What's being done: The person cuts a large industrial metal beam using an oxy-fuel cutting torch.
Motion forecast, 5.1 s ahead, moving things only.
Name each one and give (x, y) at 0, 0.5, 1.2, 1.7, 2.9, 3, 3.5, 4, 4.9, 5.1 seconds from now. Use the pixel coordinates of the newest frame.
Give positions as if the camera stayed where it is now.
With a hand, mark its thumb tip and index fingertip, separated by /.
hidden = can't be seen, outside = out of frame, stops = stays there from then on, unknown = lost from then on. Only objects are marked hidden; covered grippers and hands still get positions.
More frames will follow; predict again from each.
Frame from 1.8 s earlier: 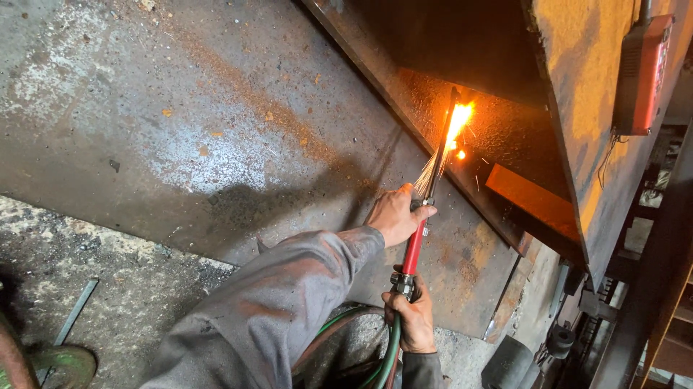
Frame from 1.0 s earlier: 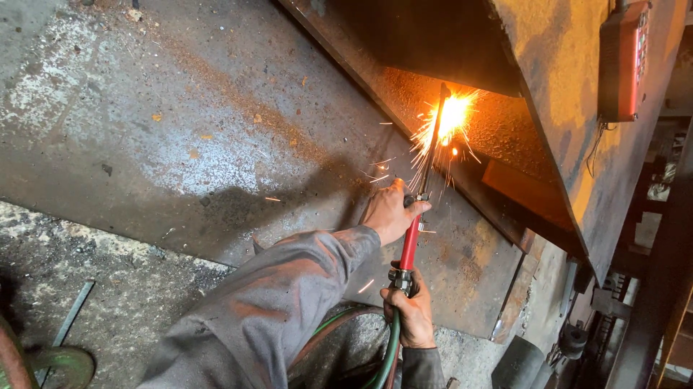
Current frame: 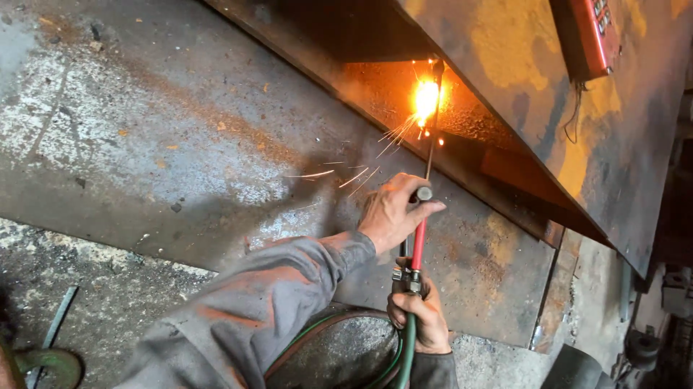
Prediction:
oxy-fuel cutting torch with red handle: (420, 216) (439, 222) (430, 217) (428, 216) (426, 217) (426, 218) (425, 220) (426, 221) (424, 228) (423, 230)
left hand: (439, 206)/(422, 189) (461, 207)/(464, 186) (454, 194)/(450, 179) (450, 195)/(451, 176) (450, 195)/(446, 179) (452, 196)/(448, 179) (451, 197)/(446, 182) (451, 199)/(447, 184) (450, 206)/(444, 190) (449, 208)/(444, 193)
right hand: (400, 298)/(398, 261) (420, 296)/(409, 259) (411, 283)/(402, 246) (409, 283)/(400, 248) (407, 283)/(399, 249) (407, 284)/(400, 250) (406, 285)/(397, 250) (406, 288)/(397, 253) (405, 295)/(397, 259) (404, 298)/(396, 262)

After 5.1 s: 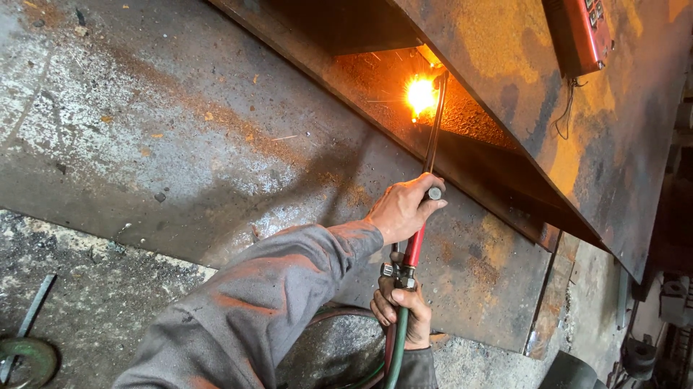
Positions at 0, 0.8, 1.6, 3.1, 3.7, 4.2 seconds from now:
oxy-fuel cutting torch with red handle: (418, 225) (416, 229) (414, 233) (411, 244) (410, 241) (415, 244)
left hand: (444, 202)/(439, 188) (442, 209)/(435, 194) (439, 212)/(432, 197) (435, 224)/(429, 208) (433, 220)/(427, 206) (435, 226)/(438, 206)
right hand: (398, 292)/(391, 257) (398, 298)/(389, 263) (396, 302)/(387, 266) (393, 313)/(385, 276) (393, 310)/(383, 274) (396, 322)/(385, 276)

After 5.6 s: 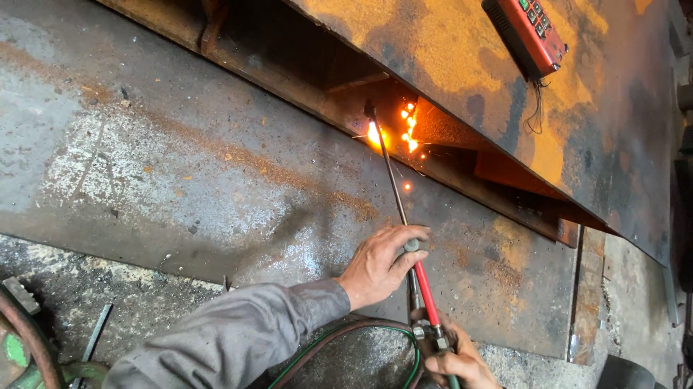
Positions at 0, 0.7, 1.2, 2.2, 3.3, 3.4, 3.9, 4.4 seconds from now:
oxy-fuel cutting torch with red handle: (416, 259) (370, 270) (320, 249) (324, 246) (329, 246) (328, 249) (329, 254) (379, 214)
left hand: (423, 257)/(421, 236) (377, 283)/(382, 272) (361, 306)/(373, 299) (358, 306)/(368, 306) (334, 277)/(351, 266) (330, 271)/(349, 261) (349, 300)/(363, 289) (346, 368)/(350, 338)
right hand: (434, 364)/(415, 318) (399, 365)/(400, 311) (369, 342)/(371, 294) (367, 338)/(369, 291) (369, 341)/(370, 294) (367, 343)/(369, 295) (366, 349)/(369, 300) (438, 324)/(442, 274)

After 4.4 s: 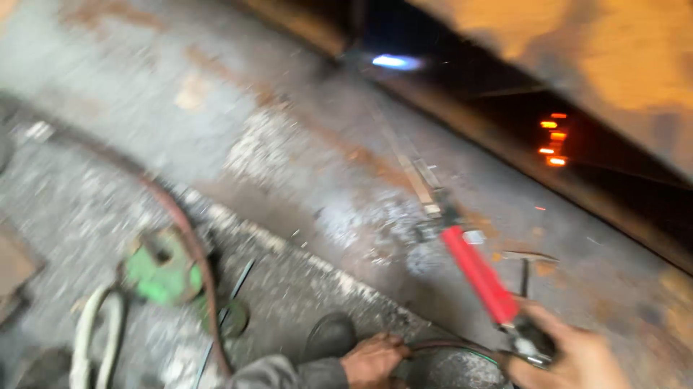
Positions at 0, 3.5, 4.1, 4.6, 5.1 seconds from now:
oxy-fuel cutting torch with red handle: (449, 228) hidden hidden (451, 262) (415, 224)
red and green twin gas hose: (406, 349) (73, 301) (240, 137) (469, 280) (469, 280)
left hand: (400, 384)/(410, 356) (161, 365)/(124, 354) (225, 166)/(214, 152) (215, 136)/(221, 129) (426, 159)/(434, 176)

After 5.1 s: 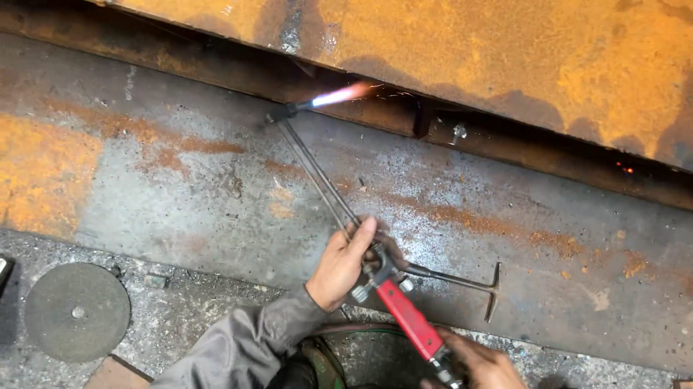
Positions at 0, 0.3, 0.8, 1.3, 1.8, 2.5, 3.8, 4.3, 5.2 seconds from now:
oxy-fuel cutting torch with red handle: (383, 277) (366, 294) (363, 304) (347, 296) (324, 303) (308, 299) (372, 195) (369, 184) (363, 177)
metal chipping hammer: (444, 278) (443, 275) (455, 272) (463, 228) (421, 135) (413, 126) (394, 294) stops
left hand: (368, 223)/(385, 233) (351, 238)/(364, 254) (350, 246)/(360, 261) (339, 243)/(350, 258) (311, 254)/(323, 267) (294, 254)/(304, 268) (347, 157)/(376, 170) (357, 168)/(371, 171) (357, 159)/(367, 160)
right hand: (443, 374)/(445, 328) (436, 279)/(441, 257) (417, 256)/(421, 259) (480, 277)/(484, 263) (419, 164)/(426, 165) (405, 152)/(417, 158) (384, 309)/(409, 259) (365, 289)/(396, 246) (348, 279)/(378, 236)

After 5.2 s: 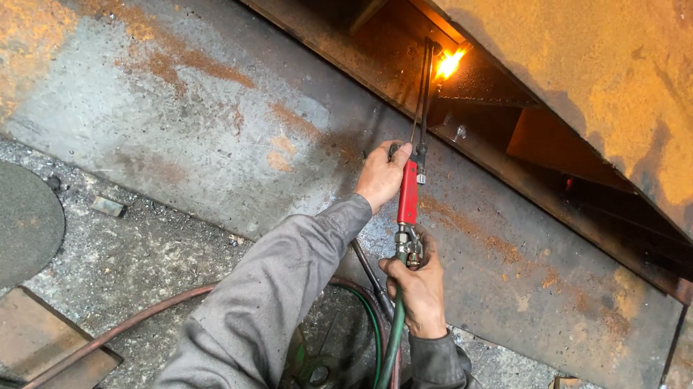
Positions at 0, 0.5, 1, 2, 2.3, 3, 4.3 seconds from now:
oxy-fuel cutting torch with red handle: (412, 165) (413, 152) (414, 150) stops
left hand: (408, 145)/(405, 147) (411, 129)/(406, 132) (415, 125)/(409, 129) (416, 127)/(410, 123) (416, 127)/(410, 123) (413, 125)/(410, 122) (413, 121)/(407, 125)
right hand: (387, 264)/(411, 226) (387, 250)/(409, 214) (389, 248)/(407, 215) (388, 247)/(408, 214) (387, 247)/(407, 214) (387, 246)/(412, 209) (386, 244)/(410, 208)

